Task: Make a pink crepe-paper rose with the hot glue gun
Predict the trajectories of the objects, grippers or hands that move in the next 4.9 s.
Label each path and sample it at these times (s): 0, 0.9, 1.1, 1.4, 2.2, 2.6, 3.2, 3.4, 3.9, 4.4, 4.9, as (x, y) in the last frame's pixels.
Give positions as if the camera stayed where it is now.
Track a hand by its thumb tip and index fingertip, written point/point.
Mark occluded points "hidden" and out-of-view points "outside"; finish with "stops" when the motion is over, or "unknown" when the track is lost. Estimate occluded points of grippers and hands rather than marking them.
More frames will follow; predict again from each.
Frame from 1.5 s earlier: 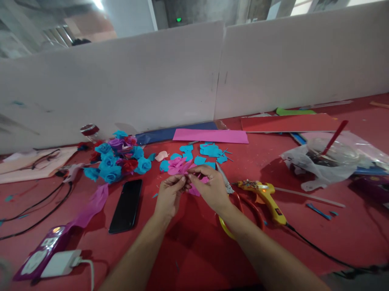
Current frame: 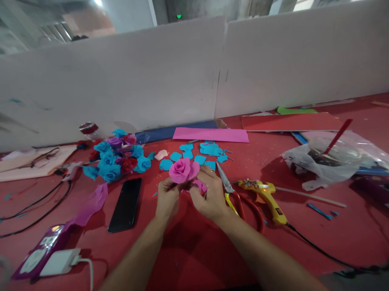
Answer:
pink crepe-paper rose: (183, 170) (182, 169) (183, 171) (182, 171) (182, 173) (180, 173) (170, 165) (168, 164) (175, 169) (181, 172) (181, 171)
pink crepe-paper petal: (194, 169) (194, 174) (195, 174) (194, 178) (195, 175) (193, 171) (190, 169) (195, 168) (194, 172) (197, 173) (193, 169)
left hand: (191, 180)/(189, 177) (189, 182)/(189, 181) (186, 185)/(187, 183) (187, 183)/(187, 184) (182, 181)/(183, 181) (184, 179)/(184, 175) (184, 174)/(180, 174) (183, 172)/(179, 175) (186, 174)/(183, 171) (190, 177)/(187, 176) (185, 180)/(183, 183)
right hand: (195, 185)/(189, 185) (189, 178)/(189, 179) (188, 178)/(186, 180) (190, 180)/(186, 180) (204, 163)/(197, 167) (195, 168)/(195, 172) (197, 169)/(194, 173) (201, 165)/(199, 169) (196, 167)/(198, 173) (197, 165)/(197, 173) (193, 174)/(191, 172)

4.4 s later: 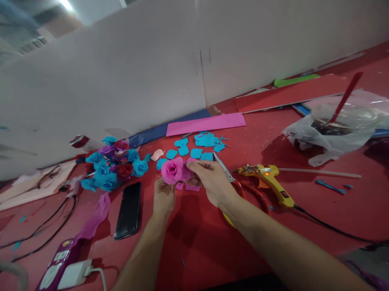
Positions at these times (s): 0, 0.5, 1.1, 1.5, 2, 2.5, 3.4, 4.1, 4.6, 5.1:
pink crepe-paper rose: (173, 171) (171, 170) (173, 171) (168, 167) (165, 165) (144, 162) (140, 163) (150, 170) (163, 172) (174, 175)
pink crepe-paper petal: (187, 170) (181, 167) (185, 167) (179, 164) (180, 168) (188, 167) (184, 168) (180, 177) (184, 198) (188, 203)
left hand: (183, 175)/(181, 174) (178, 178)/(177, 181) (181, 180)/(180, 178) (177, 177)/(177, 176) (176, 175)/(176, 176) (157, 170)/(155, 175) (155, 170)/(153, 172) (178, 181)/(176, 180) (183, 193)/(180, 191) unknown
right hand: (186, 162)/(187, 169) (181, 172)/(180, 169) (181, 179)/(180, 179) (178, 179)/(173, 178) (187, 168)/(181, 165) (193, 175)/(192, 170) (186, 179)/(185, 180) (187, 182)/(190, 171) (268, 181)/(270, 178) (273, 195)/(276, 186)

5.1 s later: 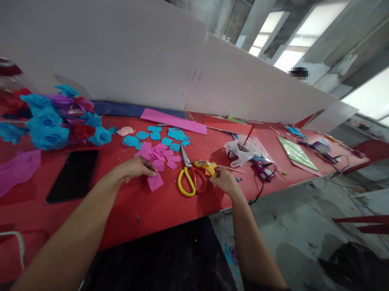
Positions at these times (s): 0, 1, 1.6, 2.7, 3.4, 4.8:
pink crepe-paper rose: (150, 148) (163, 160) (164, 161) (166, 161) (165, 161) (152, 145)
yellow hot glue gun: (210, 168) hidden (178, 181) (181, 178) (185, 177) (219, 160)
pink crepe-paper petal: (155, 173) (154, 183) (154, 184) (154, 182) (155, 183) (163, 146)

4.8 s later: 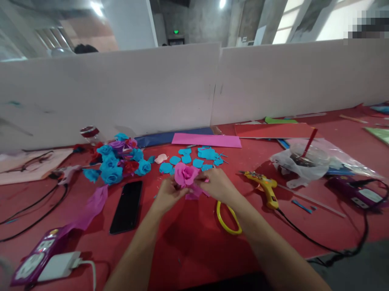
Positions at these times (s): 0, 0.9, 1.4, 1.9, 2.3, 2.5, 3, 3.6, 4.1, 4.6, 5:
pink crepe-paper petal: (194, 174) (202, 167) (199, 168) (195, 171) (194, 169) (194, 169) (192, 169) (191, 165) (195, 169) (194, 172) (195, 173)
left hand: (191, 189)/(187, 182) (186, 181)/(187, 181) (192, 180)/(189, 178) (192, 182)/(189, 181) (190, 182)/(189, 180) (187, 183)/(187, 183) (188, 182)/(189, 185) (192, 181)/(192, 182) (192, 183)/(193, 181) (191, 184)/(193, 186) (193, 185)/(192, 190)
right hand: (196, 182)/(195, 186) (207, 163)/(208, 170) (203, 167)/(201, 171) (199, 171)/(193, 171) (198, 172)/(191, 170) (199, 172)/(191, 170) (199, 174)/(198, 166) (195, 177)/(195, 174) (193, 181)/(191, 181) stops

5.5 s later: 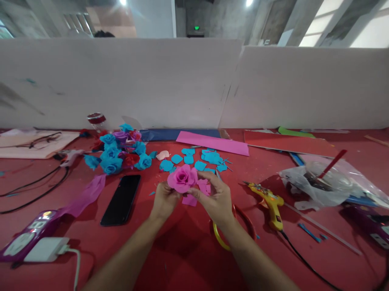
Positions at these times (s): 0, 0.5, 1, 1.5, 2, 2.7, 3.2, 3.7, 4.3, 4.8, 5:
pink crepe-paper rose: (182, 178) (176, 169) (186, 175) (188, 179) (181, 169) (187, 173) (187, 173) (187, 173) (183, 168) (179, 162) (181, 164)
left hand: (188, 189)/(188, 191) (188, 183)/(187, 187) (194, 188)/(192, 192) (193, 192)/(193, 193) (187, 180)/(187, 185) (193, 187)/(189, 197) (191, 186)/(189, 191) (191, 187)/(189, 195) (187, 180)/(187, 183) (181, 176)/(182, 176) (182, 177)/(181, 178)
right hand: (189, 190)/(194, 176) (194, 183)/(189, 180) (191, 183)/(190, 179) (189, 188)/(188, 188) (196, 180)/(194, 178) (195, 181)/(198, 182) (200, 178)/(204, 179) (190, 184)/(190, 187) (213, 180)/(210, 180) (268, 209)/(273, 212) (267, 209)/(270, 213)

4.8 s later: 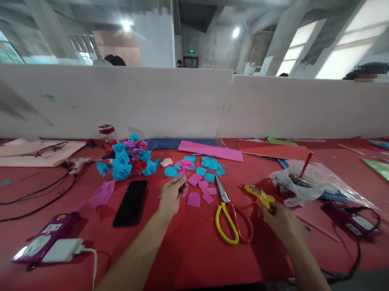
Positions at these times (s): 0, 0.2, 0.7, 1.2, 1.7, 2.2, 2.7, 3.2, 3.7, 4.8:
pink crepe-paper rose: (186, 166) (188, 168) (191, 169) stops
yellow hot glue gun: (265, 199) (264, 199) (245, 193) (218, 185) (217, 185) (217, 185) (216, 186) (215, 188) (220, 191) (218, 187)
right hand: (262, 206)/(267, 210) (262, 206)/(264, 210) (235, 205)/(234, 209) (212, 190)/(209, 188) (210, 190)/(207, 187) (209, 190)/(206, 187) (210, 191)/(209, 190) (209, 192)/(210, 192) (212, 193)/(214, 194) (210, 190)/(210, 193)

